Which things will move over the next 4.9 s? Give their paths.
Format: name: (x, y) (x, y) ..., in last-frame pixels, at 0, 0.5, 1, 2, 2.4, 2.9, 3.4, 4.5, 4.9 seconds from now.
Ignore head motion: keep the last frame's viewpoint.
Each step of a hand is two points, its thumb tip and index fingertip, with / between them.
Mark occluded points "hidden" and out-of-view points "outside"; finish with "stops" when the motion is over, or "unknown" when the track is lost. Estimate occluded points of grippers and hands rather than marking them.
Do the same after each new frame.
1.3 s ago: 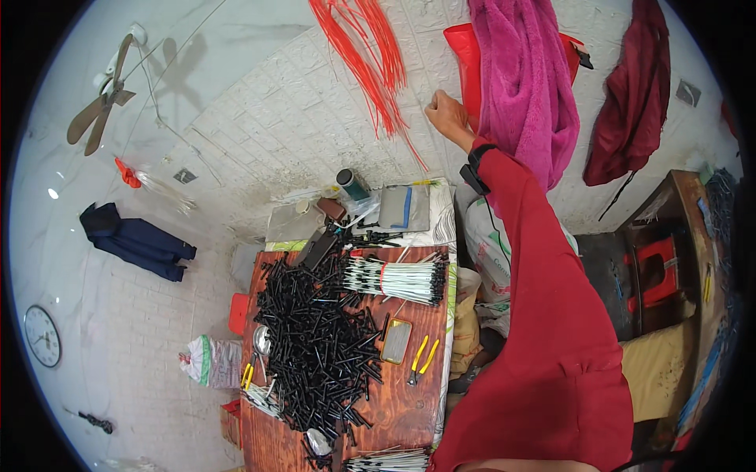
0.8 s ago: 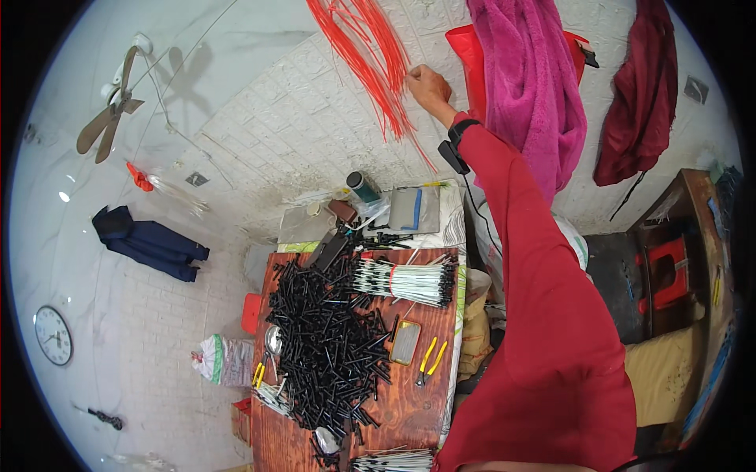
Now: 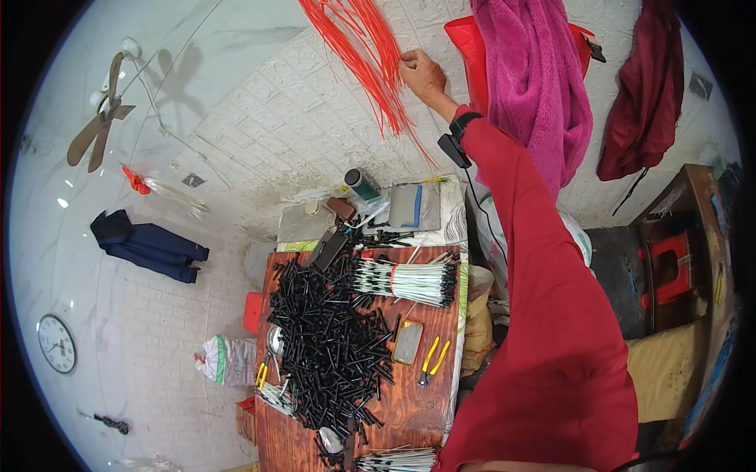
red plastic tying string: hidden hidden (370, 234) outside outside outside outside (405, 471) hidden
bundle of white umbrella ribs with black fittings: (397, 460) (397, 460) (397, 460) (397, 460) (397, 460) (397, 460) (397, 460) outside outside
left hand: outside (366, 463)/(359, 456) (403, 410)/(390, 401) outside outside outside outside outside outside
right hand: (400, 62)/(406, 58) (403, 71)/(409, 71) (404, 326)/(412, 328) (419, 449)/(424, 444) outside outside (363, 454)/(367, 453) (381, 460)/(377, 461) (370, 461)/(369, 461)

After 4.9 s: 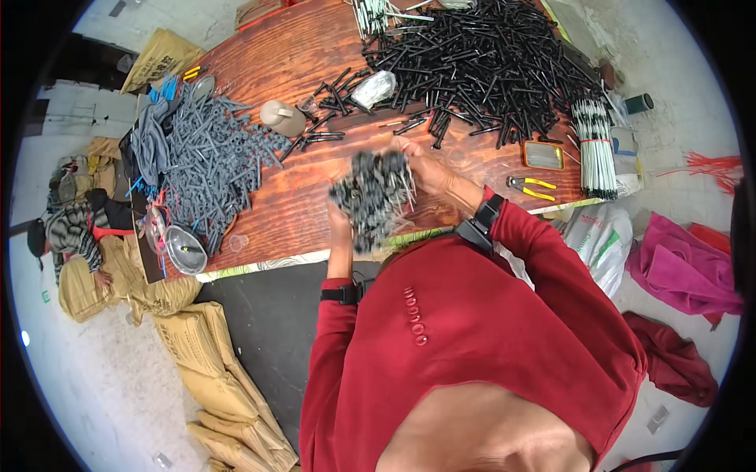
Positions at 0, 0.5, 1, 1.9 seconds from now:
bundle of white umbrella ribs with black fittings: (374, 198) (398, 234) (391, 208) (366, 208)
left hand: (340, 196)/(344, 180) (350, 197)/(367, 193) (343, 181)/(364, 190) (326, 185)/(337, 187)
right hand: (396, 157)/(394, 156) (404, 187)/(403, 185) (419, 164)/(418, 164) (379, 172)/(373, 184)

